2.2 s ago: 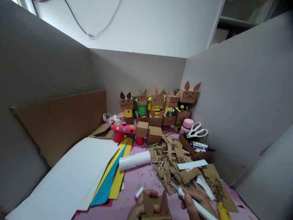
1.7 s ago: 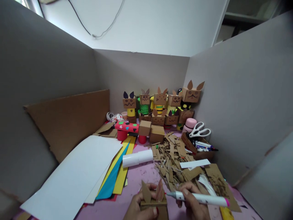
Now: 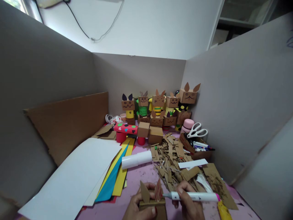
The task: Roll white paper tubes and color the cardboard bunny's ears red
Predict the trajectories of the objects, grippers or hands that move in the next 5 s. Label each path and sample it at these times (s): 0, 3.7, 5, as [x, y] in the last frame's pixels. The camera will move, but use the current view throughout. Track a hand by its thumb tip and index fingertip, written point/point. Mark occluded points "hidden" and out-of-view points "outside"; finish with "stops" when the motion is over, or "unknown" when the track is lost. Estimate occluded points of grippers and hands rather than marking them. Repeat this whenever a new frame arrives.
white marker with pink end: [192, 196] [193, 199] [201, 196]
left hand: [156, 210]/[160, 200] [159, 217]/[161, 208] unknown
right hand: [179, 186]/[178, 198] [177, 189]/[177, 203] [186, 183]/[182, 194]

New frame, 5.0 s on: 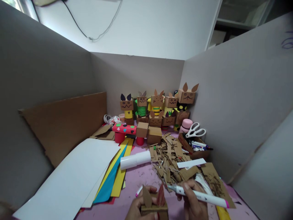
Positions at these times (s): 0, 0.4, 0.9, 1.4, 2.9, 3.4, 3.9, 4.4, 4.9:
white marker with pink end: [200, 196] [194, 197] [192, 198] [191, 199] [191, 199] [193, 198] [192, 199] stops
right hand: [185, 183]/[181, 194] [180, 185]/[179, 199] [179, 188]/[178, 203] [176, 189]/[177, 204] [178, 189]/[178, 205] [178, 189]/[178, 204] [178, 189]/[178, 204] stops

